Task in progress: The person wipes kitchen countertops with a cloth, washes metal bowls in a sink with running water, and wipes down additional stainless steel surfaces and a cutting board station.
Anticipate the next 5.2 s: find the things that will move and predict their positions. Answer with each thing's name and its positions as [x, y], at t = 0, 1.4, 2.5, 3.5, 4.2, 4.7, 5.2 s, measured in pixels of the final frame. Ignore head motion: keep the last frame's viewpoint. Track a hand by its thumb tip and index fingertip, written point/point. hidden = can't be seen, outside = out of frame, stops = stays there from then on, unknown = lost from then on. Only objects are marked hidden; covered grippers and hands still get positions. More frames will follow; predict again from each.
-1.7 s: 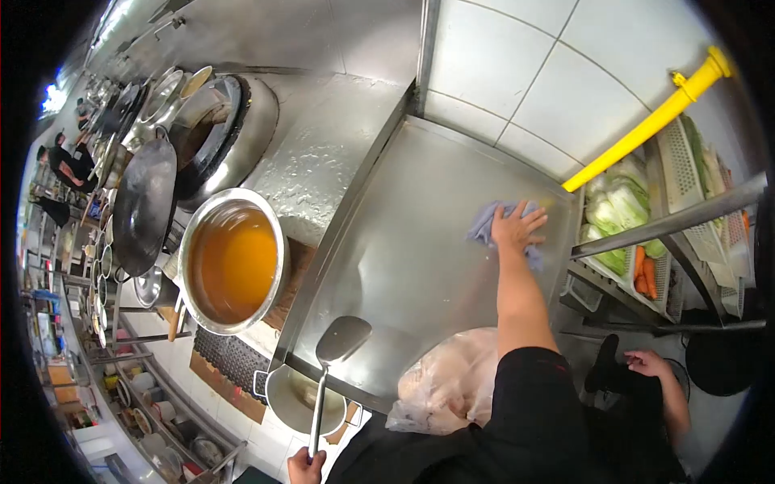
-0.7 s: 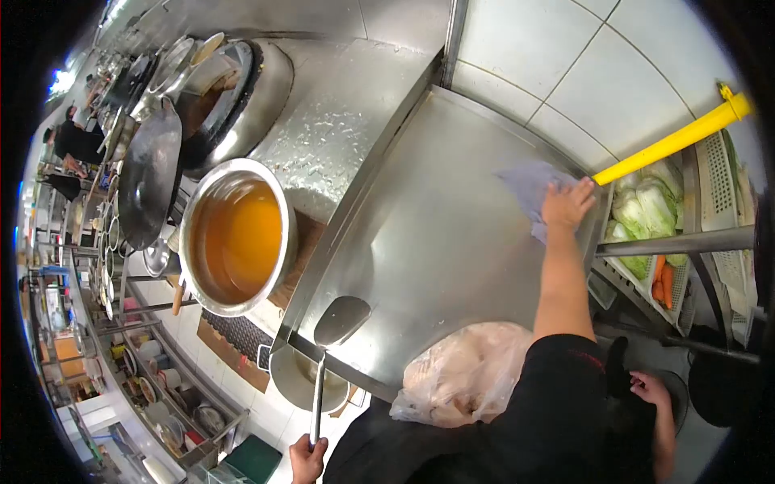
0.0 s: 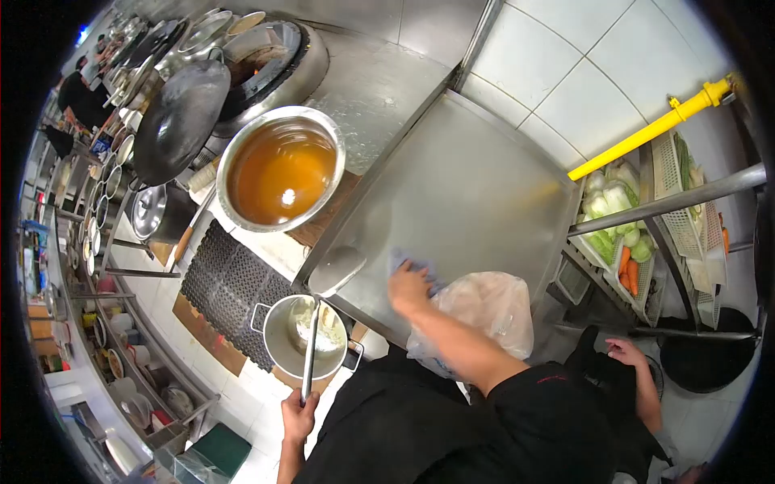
small blue cleaning cloth: [414, 271] [395, 274] [496, 179] [443, 260] [397, 353] [411, 364] [414, 375]
long metal wok spatula: [315, 321] [314, 336] [362, 254] [348, 281] stops
left hand: [316, 390]/[310, 402] [314, 403]/[311, 411] [357, 296]/[340, 301] [283, 405]/[275, 408] [329, 469]/[328, 469] [328, 476]/[329, 476] [325, 468]/[326, 467]
right hand: [401, 278]/[413, 263] [394, 244]/[395, 223] [475, 168]/[487, 153] [432, 263]/[432, 257] [406, 379]/[400, 347] [396, 351]/[395, 335] [402, 375]/[399, 353]

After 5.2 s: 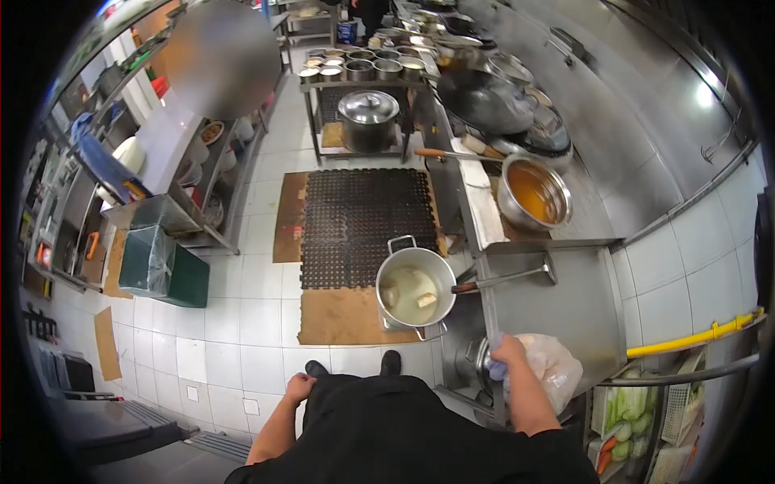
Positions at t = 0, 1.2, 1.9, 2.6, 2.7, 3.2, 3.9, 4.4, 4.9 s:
small blue cleaning cloth: [498, 362] [356, 386] [304, 318] [219, 325] [209, 318] [149, 208] [155, 206] [146, 220] [146, 221]
left hand: [313, 377]/[309, 379] [240, 362]/[240, 363] [181, 348]/[183, 352] [166, 404]/[168, 407] [163, 401]/[165, 404] [135, 367]/[138, 373] [102, 306]/[104, 310] [87, 301]/[88, 304] [87, 271]/[89, 273]
right hand: [495, 353]/[502, 341] [350, 382]/[355, 384] [301, 316]/[303, 315] [215, 319]/[217, 319] [207, 313]/[210, 311] [148, 210]/[153, 205] [152, 204]/[160, 202] [148, 214]/[151, 212] [147, 213]/[149, 213]

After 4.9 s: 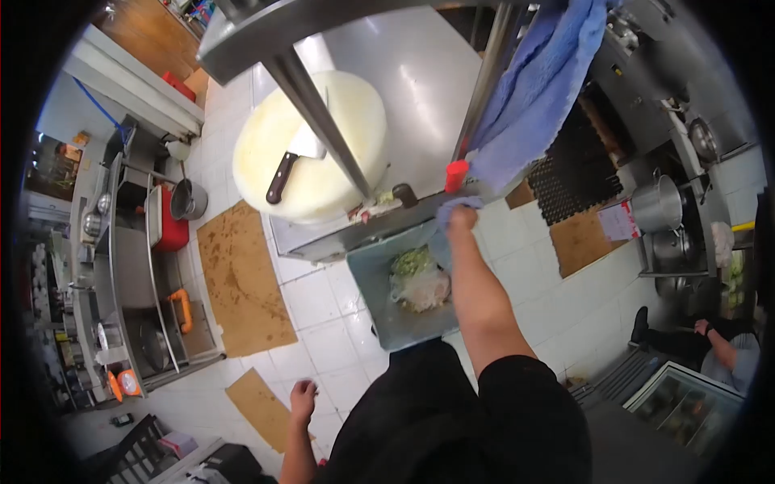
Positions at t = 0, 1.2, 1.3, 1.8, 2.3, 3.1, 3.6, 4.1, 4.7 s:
small blue cleaning cloth: [453, 215] [364, 241] [359, 254] [340, 253] [347, 240] [333, 254] [331, 253] [397, 226] [470, 200]
left hand: [314, 381]/[313, 380] [256, 362]/[256, 360] [257, 367]/[257, 366] [265, 386]/[266, 386] [272, 398]/[271, 398] [273, 399]/[271, 397] [278, 396]/[276, 395] [291, 392]/[288, 388] [297, 379]/[293, 375]
right hand: [446, 201]/[447, 200] [360, 226]/[376, 209] [354, 240]/[368, 221] [341, 239]/[349, 226] [339, 237]/[345, 235] [356, 237]/[355, 235] [352, 238]/[357, 232] [417, 215]/[427, 204] [483, 192]/[488, 186]

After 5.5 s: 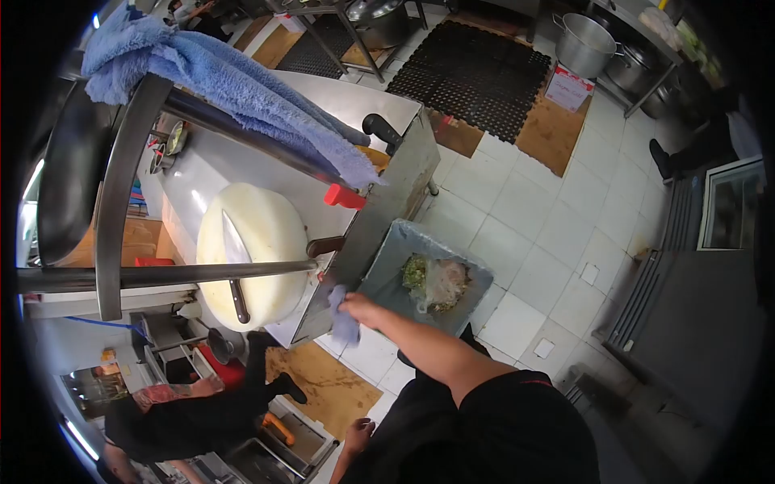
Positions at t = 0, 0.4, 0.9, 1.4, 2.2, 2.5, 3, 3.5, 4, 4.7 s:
small blue cleaning cloth: [343, 315] [385, 223] [325, 327] [306, 340] [326, 310] [316, 325] [301, 346] [339, 268] [353, 272] [331, 300]
left hand: [373, 419]/[369, 417] [372, 421]/[369, 418] [344, 430]/[343, 427] [346, 456]/[346, 455] [360, 456]/[358, 455] [356, 450]/[356, 447] [358, 458]/[356, 457] [366, 456]/[366, 455] [365, 452]/[364, 451] [369, 444]/[366, 442]
right hand: [342, 296]/[338, 290] [374, 232]/[375, 224] [320, 321]/[320, 313] [304, 334]/[304, 327] [317, 310]/[317, 293] [320, 311]/[320, 302] [295, 341]/[294, 339] [332, 280]/[335, 276] [349, 274]/[343, 266] [334, 277]/[337, 269]

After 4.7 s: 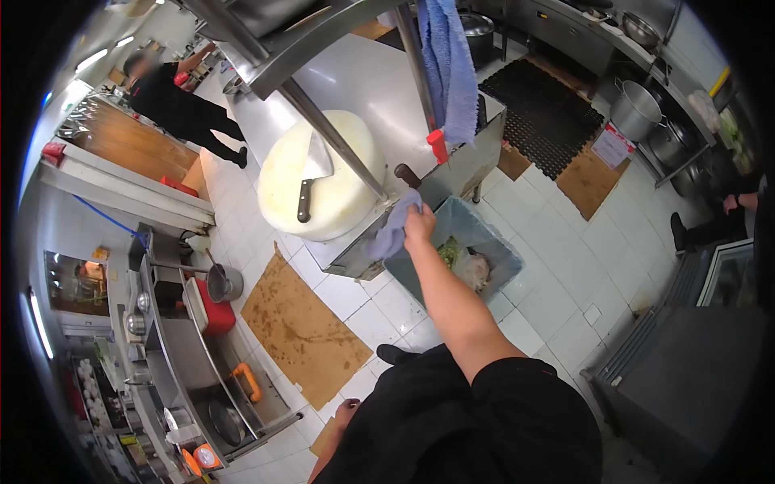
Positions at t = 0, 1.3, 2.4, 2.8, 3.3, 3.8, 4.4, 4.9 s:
small blue cleaning cloth: [395, 226] [414, 173] [382, 185] [383, 196] [291, 130] [340, 180] [355, 187] [334, 257]
left hand: [362, 399]/[357, 398] [369, 414]/[366, 414] [356, 406]/[354, 406] [365, 407]/[363, 405] [357, 397]/[355, 397] [367, 408]/[364, 408] [366, 398]/[364, 399] [365, 408]/[365, 410]
right hand: [407, 205]/[409, 202] [422, 157]/[421, 146] [381, 174]/[392, 155] [396, 185]/[391, 174] [318, 145]/[304, 130] [353, 183]/[342, 171] [359, 191]/[352, 171] [333, 263]/[329, 258]

